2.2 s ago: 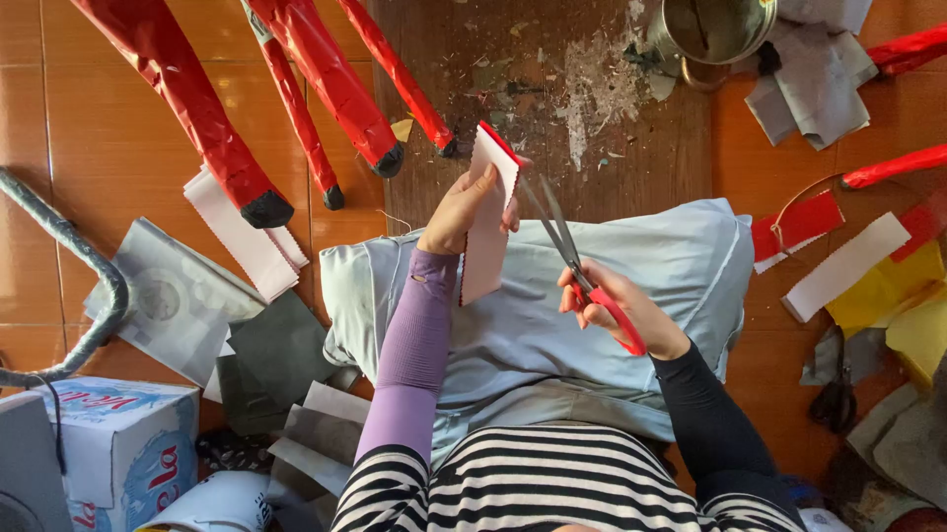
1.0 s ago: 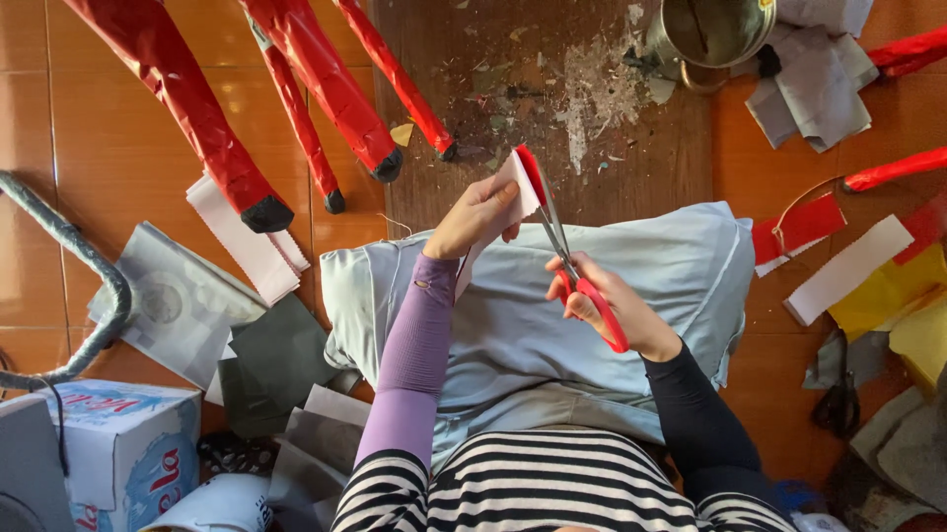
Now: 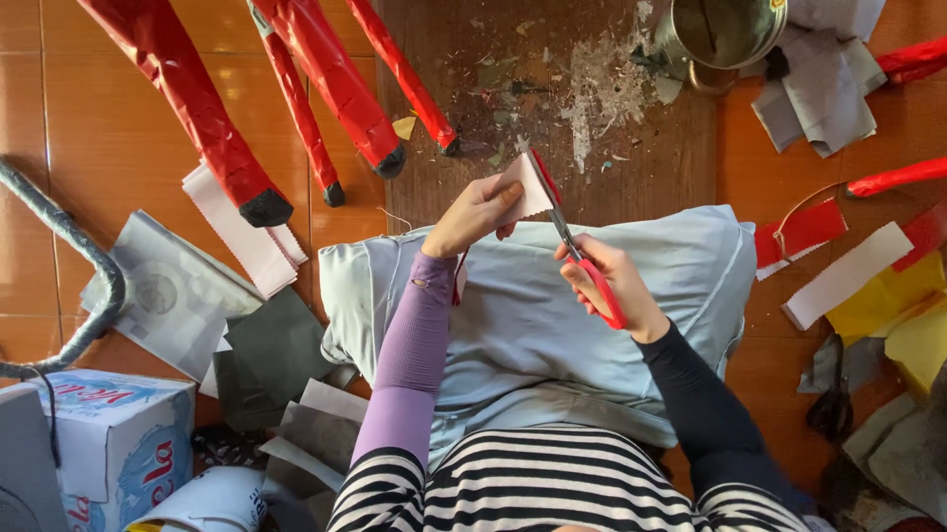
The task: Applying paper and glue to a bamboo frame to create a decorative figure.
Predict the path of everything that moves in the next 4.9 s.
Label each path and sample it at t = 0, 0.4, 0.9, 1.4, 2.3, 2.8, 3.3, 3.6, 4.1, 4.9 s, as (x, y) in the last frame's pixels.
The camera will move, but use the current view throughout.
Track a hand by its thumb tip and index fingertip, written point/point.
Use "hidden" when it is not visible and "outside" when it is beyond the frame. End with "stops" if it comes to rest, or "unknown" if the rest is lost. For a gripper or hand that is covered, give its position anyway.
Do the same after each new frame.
red-handled scissors: (577, 257) (633, 133) (652, 136) stops
stack of red-and-white paper strips: (515, 199) (477, 183) (538, 195) (510, 116) (529, 130) (530, 133) (538, 133) stops
glue brush stick: hidden hidden hidden outside (720, 29) (670, 52) (663, 54) (665, 60) (644, 94) (528, 125)
thin dark stirring stick: (707, 25) outside outside outside (732, 18) (771, 50) stops
left hand: (519, 187)/(521, 206) (455, 145)/(478, 146) (512, 166)/(530, 172) (483, 185)/(484, 170) (495, 191)/(500, 174) (498, 182)/(491, 179) (533, 254)/(522, 250) (524, 256)/(514, 242) (515, 203)/(493, 196) (505, 203)/(504, 197)
right hand: (561, 266)/(558, 263) (622, 148)/(649, 142) (519, 129)/(494, 123) outside (758, 45)/(760, 50) (665, 99)/(676, 84) (660, 101)/(646, 99) (663, 100)/(646, 108) (631, 136)/(633, 129) (555, 157)/(545, 145)

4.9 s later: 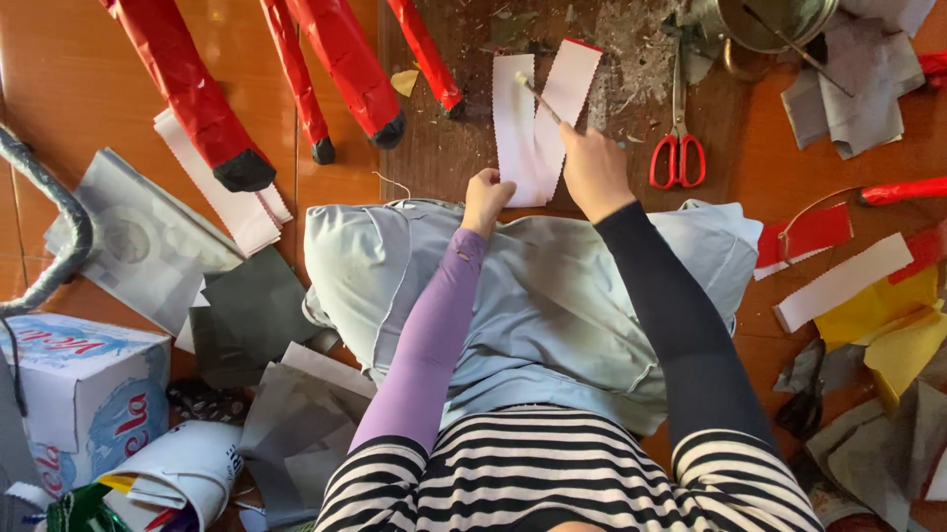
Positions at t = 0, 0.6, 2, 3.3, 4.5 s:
red paper strip with white back: (516, 130) (512, 127) (518, 132) (537, 148) (552, 227)
glue brush stick: (547, 106) (539, 193) (553, 108) hidden hidden
bamboo horse frame with red legs: (244, 30) (244, 30) (244, 30) (244, 30) outside
left hand: (512, 185)/(511, 180) (510, 184)/(519, 181) (511, 181)/(520, 179) (518, 165)/(536, 167) (501, 242)/(440, 166)
right hand: (571, 143)/(562, 129) (574, 239)/(559, 219) (572, 156)/(564, 133) (678, 127)/(674, 106) (607, 211)/(602, 208)

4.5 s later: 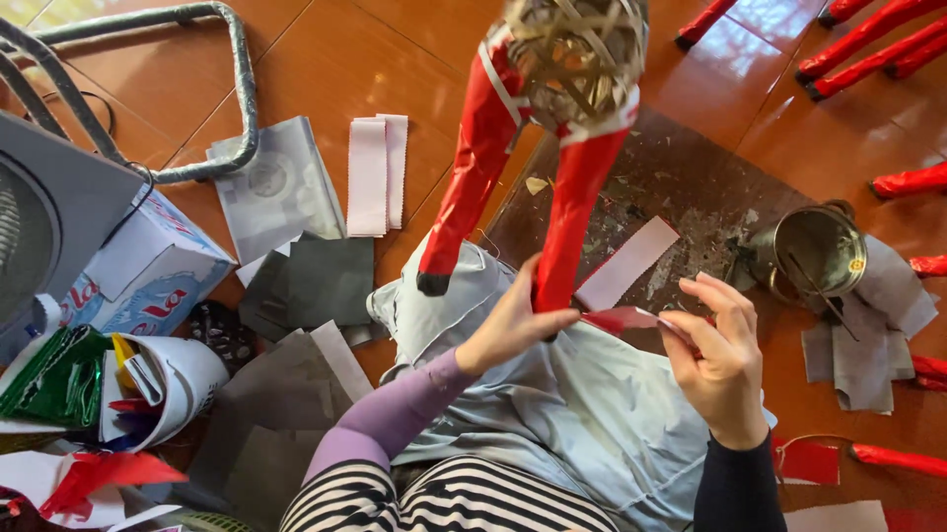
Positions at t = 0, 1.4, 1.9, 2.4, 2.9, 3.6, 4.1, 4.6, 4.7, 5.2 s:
red paper strip with white back: (621, 319) (548, 132) (544, 138) (543, 140) (553, 147) (541, 144) (538, 144) (546, 141) (544, 143) (486, 111)
bamboo horse frame with red legs: (559, 96) (550, 113) (550, 113) (550, 113) (560, 124) (549, 115) (546, 112) (559, 113) (560, 114) (569, 113)
left hand: (575, 318)/(551, 251) (426, 102)/(442, 117) (442, 99)/(452, 115) (450, 104)/(458, 118) (471, 106)/(511, 118) (450, 99)/(495, 109) (456, 108)/(491, 119) (448, 115)/(497, 135) (455, 122)/(497, 142) (314, 195)/(338, 183)
right hand: (666, 325)/(666, 317) (662, 159)/(648, 176) (641, 163)/(628, 167) (634, 164)/(621, 174) (629, 179)/(583, 166) (622, 183)/(634, 139) (621, 172)/(628, 134) (629, 172)/(590, 146) (622, 171)/(564, 156) (743, 270)/(746, 268)

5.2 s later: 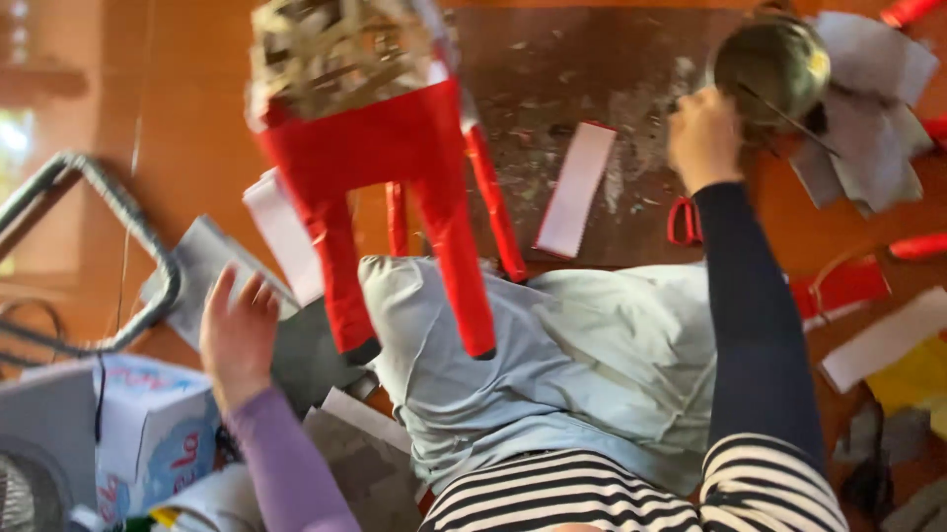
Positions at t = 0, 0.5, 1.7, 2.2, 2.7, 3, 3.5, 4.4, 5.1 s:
glue brush stick: hidden (746, 83) (444, 205) (456, 212) (441, 195) (443, 198) (534, 169) (728, 107) (728, 107)
bamboo horse frame with red legs: (363, 111) (363, 111) (299, 101) (303, 101) (300, 100) (299, 99) (299, 111) (349, 108) (361, 111)
left hand: (212, 294)/(231, 267) (151, 331)/(148, 315) (407, 127)/(403, 93) (419, 133)/(409, 89) (415, 130)/(408, 78) (417, 132)/(406, 75) (439, 181)/(402, 102) (487, 310)/(440, 255) (493, 308)/(454, 258)
right hand: (679, 117)/(681, 112) (763, 118)/(764, 117) (466, 233)/(460, 224) (469, 237)/(462, 228) (466, 221)/(452, 214) (469, 224)/(457, 217) (632, 130)/(642, 98) (471, 114)/(465, 119) (462, 121)/(444, 120)

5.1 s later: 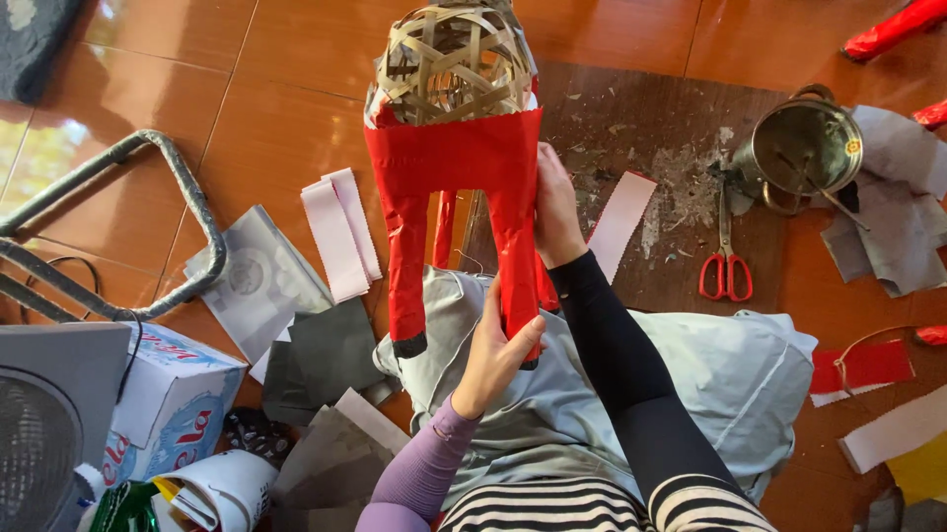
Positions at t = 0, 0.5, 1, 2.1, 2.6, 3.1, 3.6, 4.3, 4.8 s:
red paper strip with white back: (453, 155) (459, 130) stops
glue brush stick: (792, 166) (792, 166) hidden hidden hidden (738, 197) (722, 213) (588, 225) (580, 257)
bamboo horse frame with red legs: (453, 127) (455, 128) (457, 128) (463, 88) stops
left hand: (540, 321)/(508, 271) (542, 316)/(506, 266) (549, 323)/(502, 262) (490, 395)/(475, 373) (588, 281)/(574, 260) (567, 266)/(555, 261) (562, 265)/(568, 256) (559, 278)/(561, 271) (562, 282)/(574, 277)
right hand: (538, 149)/(521, 147) (554, 154)/(554, 130) (550, 148)/(544, 105) (571, 276)/(571, 278) (760, 191)/(787, 175) (734, 232)/(748, 214) (724, 243)/(711, 246) (618, 259)/(605, 240) (602, 296)/(592, 275)

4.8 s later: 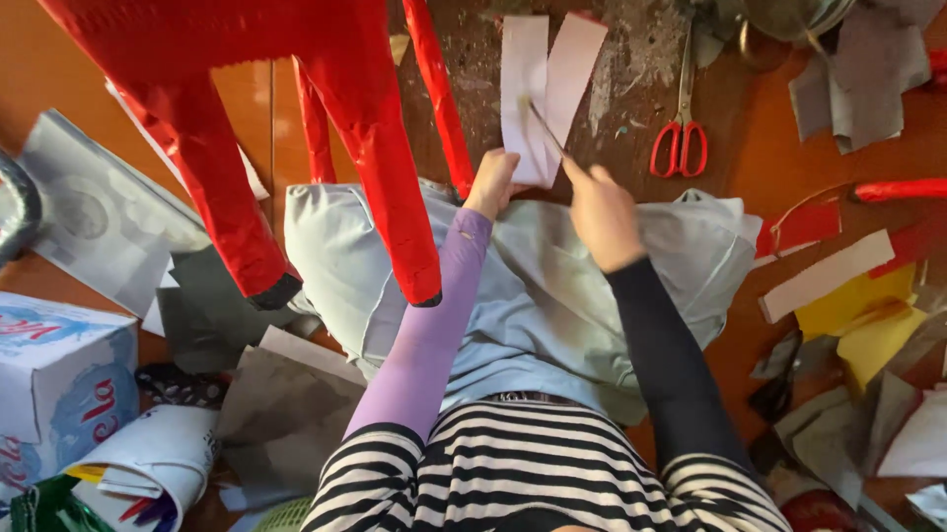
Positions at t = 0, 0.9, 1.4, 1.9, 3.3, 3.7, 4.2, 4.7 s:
red paper strip with white back: (524, 98) (535, 94) (531, 101) (536, 103) (518, 117) (578, 149) (342, 32) outside
glue brush stick: (547, 130) (584, 106) (582, 72) (554, 65) hidden hidden hidden hidden
left hand: (520, 157)/(533, 149) (522, 149)/(538, 146) (518, 153)/(533, 151) (522, 156)/(535, 154) (533, 178)/(532, 162) (558, 209)/(561, 195) (102, 152)/(91, 147) outside
right hand: (581, 186)/(569, 160) (609, 167)/(605, 139) (597, 126)/(592, 103) (577, 125)/(571, 99) (557, 168)/(556, 164) (581, 168)/(610, 116) outside outside

